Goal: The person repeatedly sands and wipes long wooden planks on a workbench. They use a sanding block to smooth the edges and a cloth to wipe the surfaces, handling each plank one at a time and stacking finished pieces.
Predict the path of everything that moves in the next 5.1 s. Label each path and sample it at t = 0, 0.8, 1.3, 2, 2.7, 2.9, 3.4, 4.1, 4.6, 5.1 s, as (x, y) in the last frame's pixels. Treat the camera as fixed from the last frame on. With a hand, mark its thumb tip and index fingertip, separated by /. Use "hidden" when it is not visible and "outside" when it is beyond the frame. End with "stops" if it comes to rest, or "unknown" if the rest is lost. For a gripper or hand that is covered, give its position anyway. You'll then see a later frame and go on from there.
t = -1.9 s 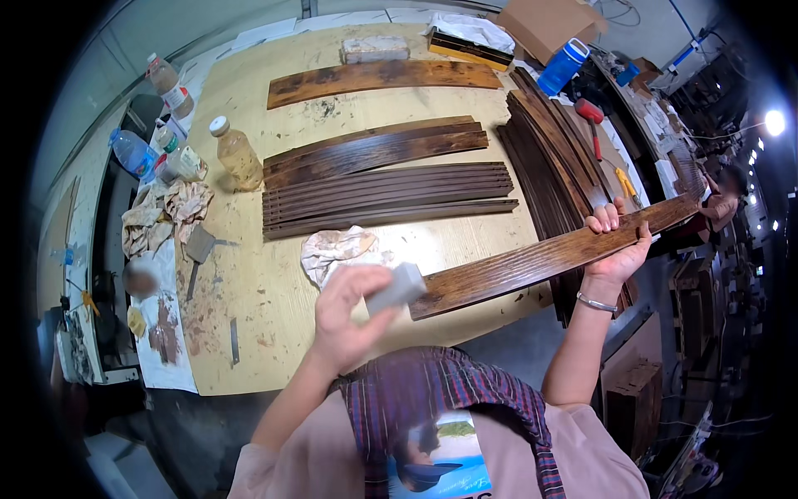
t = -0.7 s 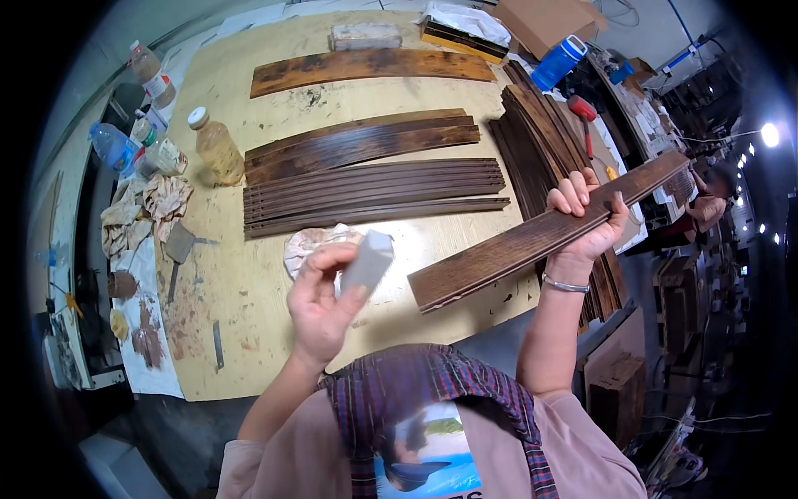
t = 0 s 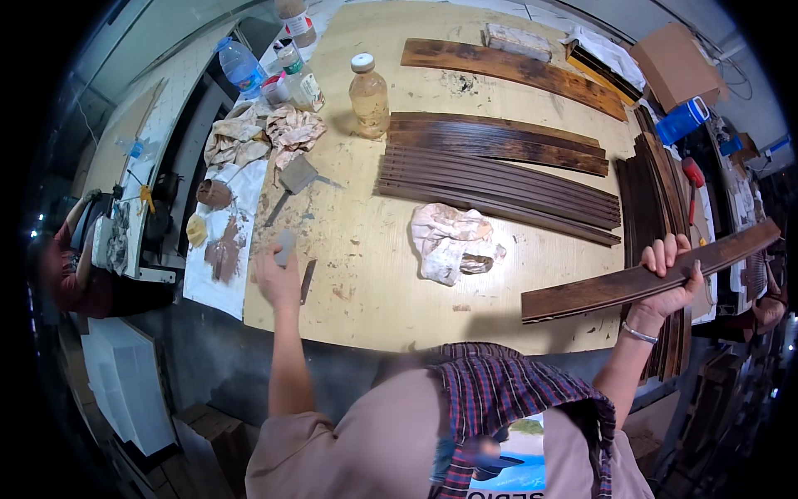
stained white cloth: (451, 241) (596, 276) (552, 243) (455, 240) (457, 240) (485, 270) (409, 253) (472, 278) (492, 251) (492, 295)
long dark wooden plank: (655, 277) (643, 214) (624, 247) (552, 336) (547, 342) (543, 333) (506, 287) (496, 269) stops
left hand: (296, 257)/(284, 248) (545, 287)/(578, 285) (528, 282)/(542, 258) (449, 252)/(466, 246) (442, 257)/(461, 250) (457, 275)/(472, 266) (381, 241)/(389, 244) (456, 272)/(454, 281) (438, 231)/(459, 228) (471, 261)/(479, 255)
right hand: (699, 266)/(683, 240) (637, 221)/(635, 220) (630, 237)/(622, 229) (588, 360)/(599, 341) (578, 370)/(591, 352) (576, 364)/(588, 344) (549, 309)/(539, 302) (524, 303)/(510, 305) (523, 314)/(515, 315) (505, 322)/(491, 314)

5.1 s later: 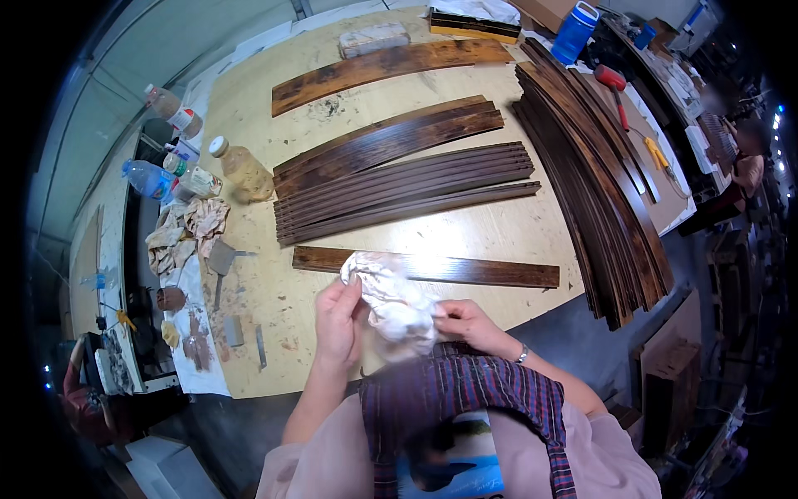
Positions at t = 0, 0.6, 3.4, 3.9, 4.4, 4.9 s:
stained white cloth: (393, 306) (363, 323) hidden hidden (335, 286) (347, 308)
left hand: (360, 282)/(370, 272) (368, 319)/(364, 308) (545, 271)/(548, 253) (524, 270)/(527, 253) (377, 286)/(374, 271) (332, 306)/(323, 292)
right hand: (432, 322)/(420, 317) (481, 305)/(474, 287) unknown

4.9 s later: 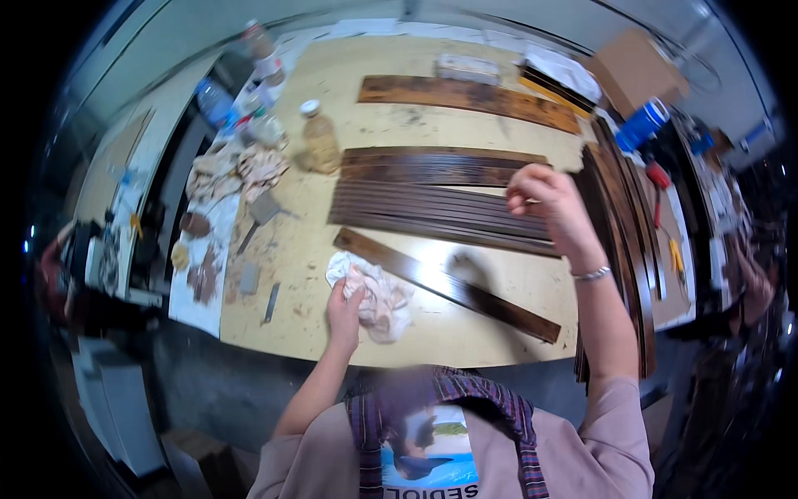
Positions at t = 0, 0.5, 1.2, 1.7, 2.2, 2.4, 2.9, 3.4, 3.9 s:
stained white cloth: (373, 296) (319, 267) (297, 235) (318, 238) (298, 256) (300, 263) (312, 269) (328, 251) (332, 271)
long dark wooden plank: (443, 284) (443, 284) (443, 284) (443, 284) (443, 284) (443, 284) (443, 288) (432, 318) (433, 323)
white-capped bottle of amber liquid: (319, 138) (319, 138) (309, 157) (344, 170) (318, 126) (329, 132) (322, 133) stops
left hand: (360, 288)/(356, 274) (304, 272)/(302, 256) (281, 232)/(278, 218) (308, 235)/(305, 214) (293, 264)/(287, 238) (297, 276)/(291, 248) (322, 272)/(314, 249) (355, 264)/(371, 253) (363, 288)/(381, 272)
right hand: (520, 179)/(515, 187) (345, 153)/(358, 129) (318, 165)/(306, 139) (346, 180)/(329, 168) (311, 145)/(322, 111) (333, 149)/(341, 121) (517, 329)/(524, 306) (507, 393)/(508, 361) (510, 398)/(509, 368)

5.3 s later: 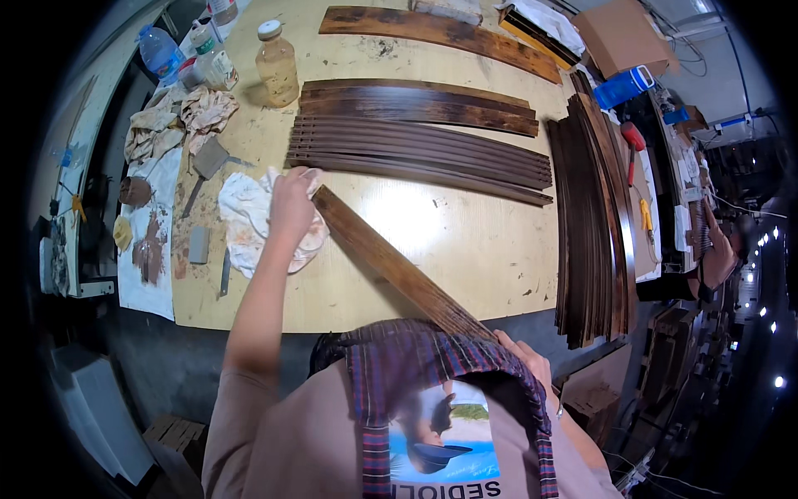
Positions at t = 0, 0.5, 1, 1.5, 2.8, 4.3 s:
stained white cloth: (262, 222) (272, 237) (253, 237) (346, 242) (460, 251) (406, 264)
long dark wooden plank: (401, 271) (406, 278) (405, 281) (424, 278) (513, 196) (616, 205)
left hand: (317, 196)/(326, 177) (321, 235)/(335, 212) (330, 206)/(324, 200) (365, 216)/(366, 187) (492, 315)/(522, 308) (356, 247)/(357, 236)
right hand: (500, 363)/(499, 331) (501, 362)/(501, 333) (504, 364)/(510, 338) (505, 362)/(515, 350) (535, 243)/(497, 251) (604, 250)/(619, 232)

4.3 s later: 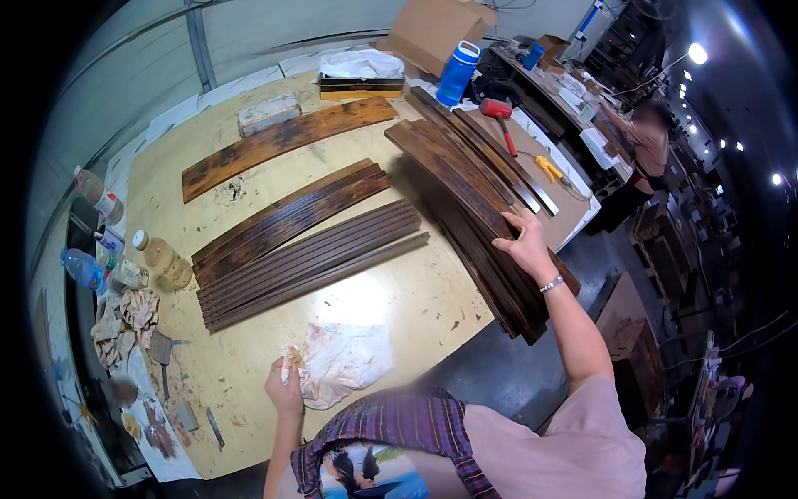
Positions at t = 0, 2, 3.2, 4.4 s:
stained white cloth: (339, 359) (286, 349) (356, 341) (227, 365)
long dark wooden plank: (322, 279) (345, 338) (343, 336) (359, 348)
left hand: (293, 367)/(290, 358) (297, 351)/(287, 332) (427, 341)/(444, 316) (194, 331)/(198, 323)
right hand: (497, 244)/(505, 217) (453, 312)/(457, 314) (473, 295)/(458, 312) (502, 322)/(503, 317)

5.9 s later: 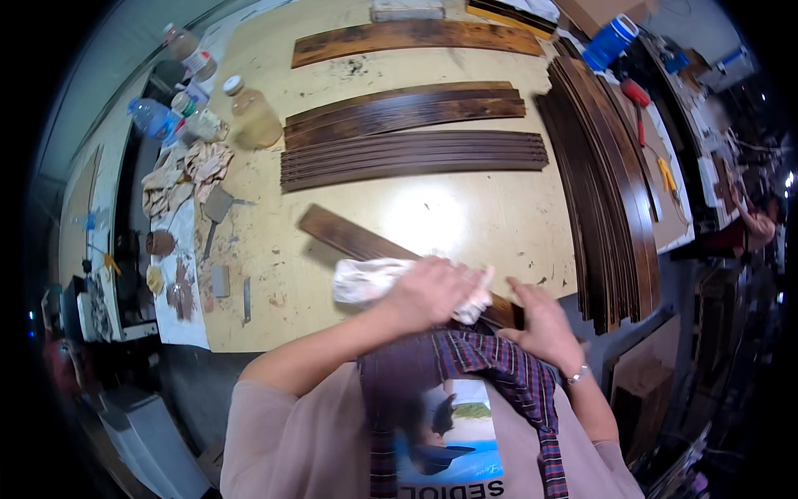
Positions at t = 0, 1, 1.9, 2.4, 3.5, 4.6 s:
gray sanding block: (221, 281) (221, 281) (331, 262) (352, 264) (379, 210) (379, 220)
stained white cloth: (399, 284) (270, 225) stops
long dark wooden plank: (405, 262) (431, 287) (455, 316) (455, 320) (579, 235) (581, 183)
left hand: (452, 290)/(471, 269) (357, 250)/(368, 245) (323, 289)/(338, 257) (326, 275)/(341, 245) (362, 221)/(368, 198) (388, 247)/(376, 213)
right hand: (506, 330)/(515, 287) (490, 324)/(500, 306) (478, 346)/(495, 327) (471, 346)/(495, 335) (669, 183)/(659, 181) (573, 158)/(571, 149)

